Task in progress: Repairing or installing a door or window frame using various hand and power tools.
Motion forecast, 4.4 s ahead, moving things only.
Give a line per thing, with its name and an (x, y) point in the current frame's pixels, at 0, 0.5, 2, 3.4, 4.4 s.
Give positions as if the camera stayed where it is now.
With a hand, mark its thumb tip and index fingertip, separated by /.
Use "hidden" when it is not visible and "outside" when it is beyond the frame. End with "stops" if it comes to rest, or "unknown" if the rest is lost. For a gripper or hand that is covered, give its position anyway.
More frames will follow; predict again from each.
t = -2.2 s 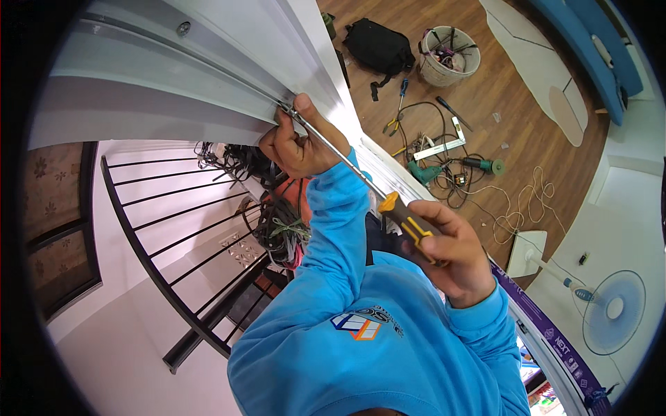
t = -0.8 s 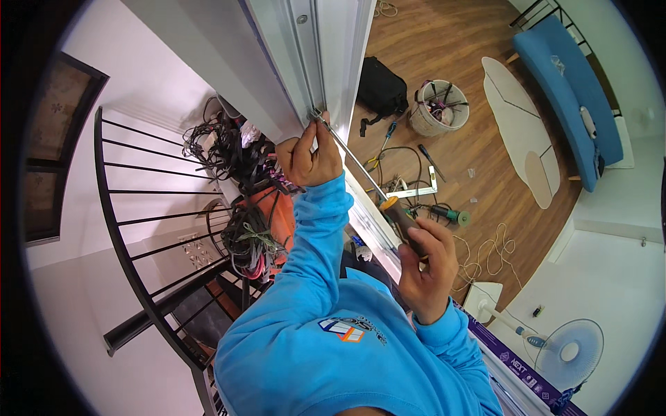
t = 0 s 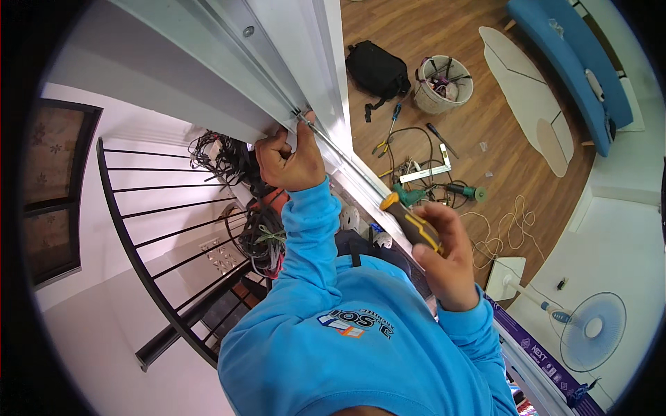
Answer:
long screwdriver with black and yellow handle: (384, 197) (382, 197) (395, 190) (405, 192) (404, 196)
left hand: (305, 117)/(290, 138) (308, 118)/(289, 131) (326, 113)/(234, 122) (333, 118)/(242, 124) (329, 118)/(239, 125)
right hand: (427, 222)/(421, 204) (431, 226)/(416, 213) (433, 225)/(419, 208) (430, 238)/(433, 207) (437, 220)/(430, 203)

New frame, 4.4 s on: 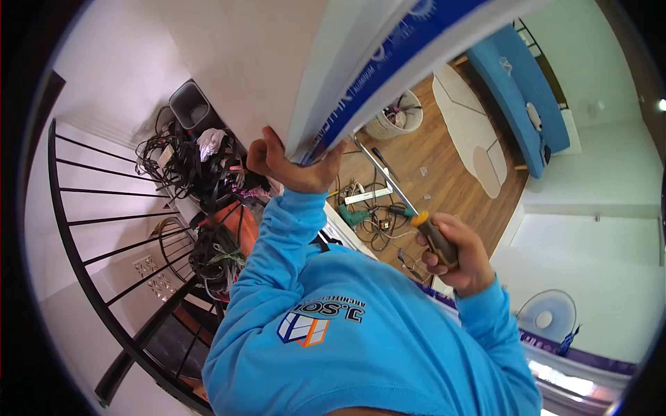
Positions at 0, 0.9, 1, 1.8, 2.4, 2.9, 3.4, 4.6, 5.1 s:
long screwdriver with black and yellow handle: (414, 212) (405, 209) (405, 209) (405, 210) (403, 206) (401, 201) (403, 208) (394, 207) (416, 203)
left hand: (345, 137)/(263, 127) (345, 137)/(260, 123) (345, 138)/(259, 123) (339, 139)/(259, 125) (341, 138)/(258, 123) (335, 138)/(257, 126) (331, 134)/(253, 126) (334, 133)/(261, 123) (336, 140)/(257, 125)
right hand: (443, 230)/(436, 217) (429, 234)/(431, 214) (430, 232)/(434, 211) (429, 236)/(422, 220) (434, 232)/(427, 208) (438, 227)/(430, 208) (437, 257)/(415, 238) (435, 230)/(425, 217) (455, 237)/(453, 209)

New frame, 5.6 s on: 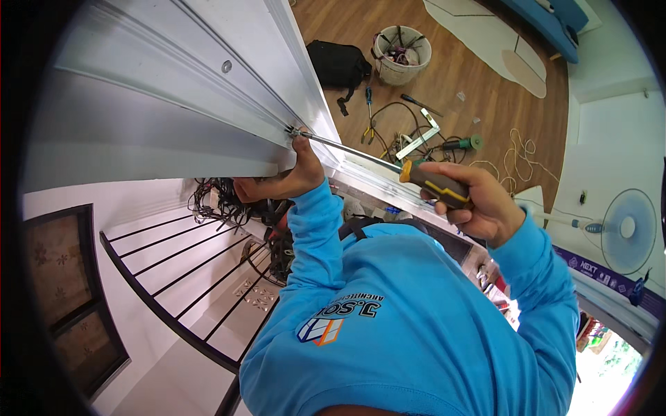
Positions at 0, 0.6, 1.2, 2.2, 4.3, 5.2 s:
long screwdriver with black and yellow handle: (399, 170) (396, 170) (417, 217) (404, 185) (416, 158) (418, 158)
left hand: (306, 128)/(235, 159) (298, 130)/(236, 162) (345, 182)/(352, 173) (318, 140)/(327, 129) (345, 126)/(355, 113) (308, 126)/(313, 113)
right hand: (448, 183)/(427, 175) (448, 175)/(426, 178) (447, 243)/(437, 226) (433, 217)/(438, 195) (473, 204)/(460, 166) (458, 169)/(430, 163)

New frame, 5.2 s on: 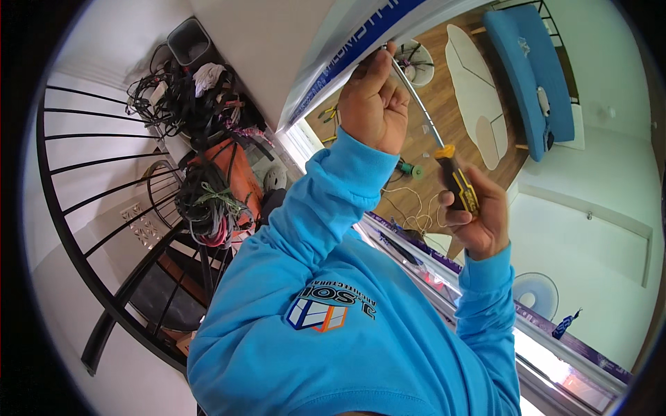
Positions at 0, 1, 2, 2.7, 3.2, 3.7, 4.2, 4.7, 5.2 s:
long screwdriver with black and yellow handle: (441, 146) (442, 151) (441, 144) (436, 143) (409, 156) (436, 145) (422, 148) (430, 147) (418, 152)
left hand: (380, 54)/(388, 49) (366, 59)/(375, 50) (357, 53)/(372, 46) (354, 50)/(364, 44) (349, 65)/(360, 56) (353, 59)/(364, 49) (350, 54)/(363, 48) (353, 90)/(340, 84) (356, 51)/outside
right hand: (473, 171)/(448, 155) (480, 179)/(473, 164) (465, 183)/(465, 167) (463, 184)/(465, 161) (436, 176)/(417, 177) (457, 181)/(456, 169) (458, 173)/(423, 161) (439, 189)/(453, 170) (429, 192)/(440, 174)

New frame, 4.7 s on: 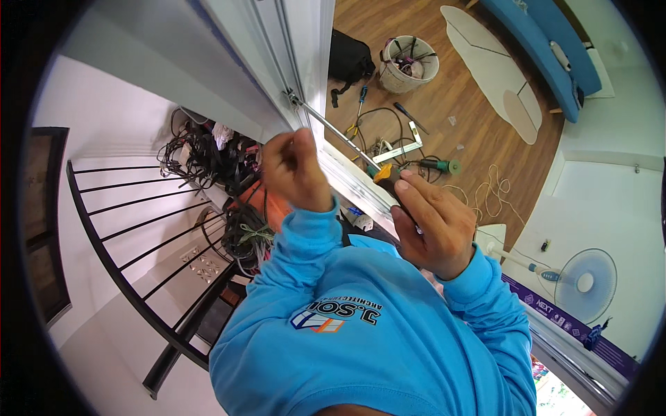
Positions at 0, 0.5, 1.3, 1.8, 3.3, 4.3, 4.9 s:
long screwdriver with black and yellow handle: (377, 167) (366, 176) (372, 177) (366, 175) (373, 171) (370, 184) (369, 180)
left hand: (293, 137)/(291, 130) (288, 99)/(200, 99) (279, 104)/(196, 110) (286, 100)/(196, 100) (281, 103)/(194, 110) (274, 113)/(199, 117) (272, 117)/(189, 126)
right hand: (403, 205)/(401, 186) (390, 212)/(390, 193) (400, 206)/(401, 188) (410, 183)/(384, 184) (397, 213)/(390, 192) (389, 199)/(398, 194) (396, 203)/(398, 183)

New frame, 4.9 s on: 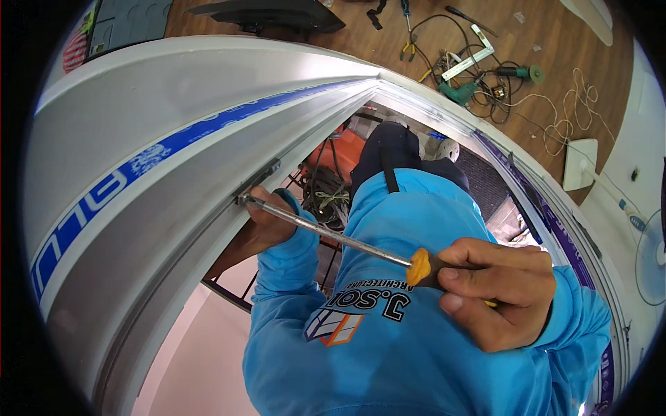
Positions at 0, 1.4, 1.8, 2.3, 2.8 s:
long screwdriver with black and yellow handle: (407, 264) outside outside outside outside
left hand: (253, 196)/(184, 254) (254, 192)/(182, 232) (338, 232)/(332, 260) (583, 295)/(583, 290) (554, 306)/(569, 291)
right hand: (444, 294)/(447, 276) (586, 18)/(565, 9) outside outside outside

